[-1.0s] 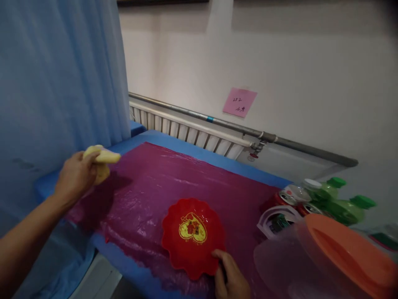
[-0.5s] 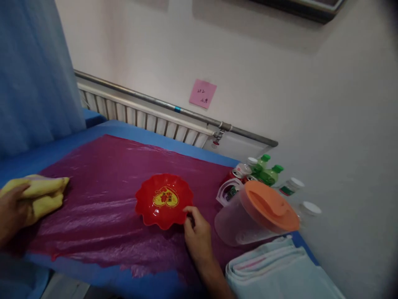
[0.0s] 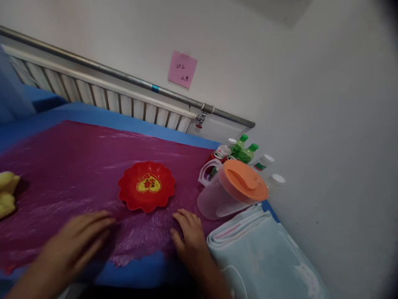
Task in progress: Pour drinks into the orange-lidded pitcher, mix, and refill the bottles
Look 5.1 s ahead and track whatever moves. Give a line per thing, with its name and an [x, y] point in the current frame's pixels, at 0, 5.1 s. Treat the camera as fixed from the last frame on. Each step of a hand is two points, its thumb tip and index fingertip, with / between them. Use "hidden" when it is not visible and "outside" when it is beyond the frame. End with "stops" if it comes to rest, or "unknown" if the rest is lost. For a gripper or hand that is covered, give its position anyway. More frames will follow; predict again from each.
left hand: [91, 237]/[108, 220] [173, 160]/[166, 157]
right hand: [177, 228]/[171, 214] [184, 243]/[181, 233]

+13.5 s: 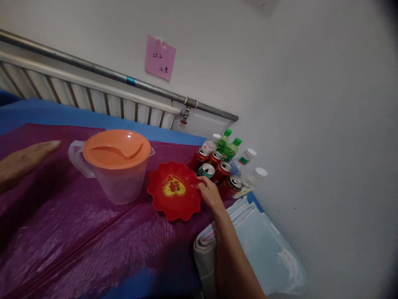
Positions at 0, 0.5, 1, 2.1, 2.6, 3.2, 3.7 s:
red scalloped plate: [175, 190] [179, 193] [174, 198] [171, 200] stops
folded light blue towel: [255, 249] [255, 249] [255, 249] [263, 274] [268, 271] stops
purple plastic sheet: [87, 212] [80, 212] [72, 212] [125, 217] [127, 220] [123, 220] [126, 221]
right hand: [199, 185]/[194, 182] [202, 191]/[199, 187] [197, 194]/[193, 189] [259, 251]/[254, 243] [182, 275]/[186, 239] [217, 247]/[213, 241] [213, 240]/[209, 235]

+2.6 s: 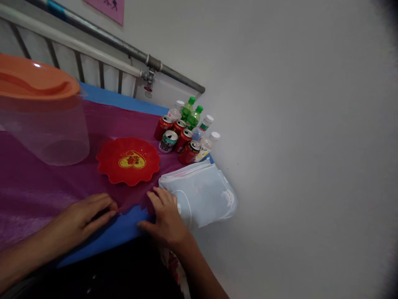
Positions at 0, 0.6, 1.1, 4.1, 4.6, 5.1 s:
folded light blue towel: [200, 195] [200, 195] [200, 195] [195, 202] [193, 233] [177, 237]
purple plastic sheet: [65, 174] [59, 176] [59, 172] [118, 162] [118, 162] [102, 174]
right hand: [141, 218]/[146, 192] [176, 196]/[173, 192] [173, 191]/[170, 189] [206, 178]/[207, 187] [174, 218]/[179, 230] [195, 196]/[197, 187]

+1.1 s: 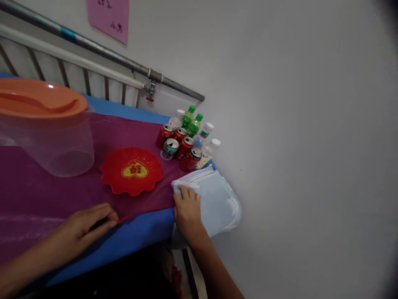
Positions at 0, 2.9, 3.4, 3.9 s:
folded light blue towel: [208, 205] [198, 211] [196, 245] [180, 249]
purple plastic sheet: [65, 184] [122, 174] [122, 174] [106, 185]
right hand: [175, 200]/[172, 198] [208, 186]/[210, 195] [177, 229]/[182, 242] [198, 205]/[200, 195]

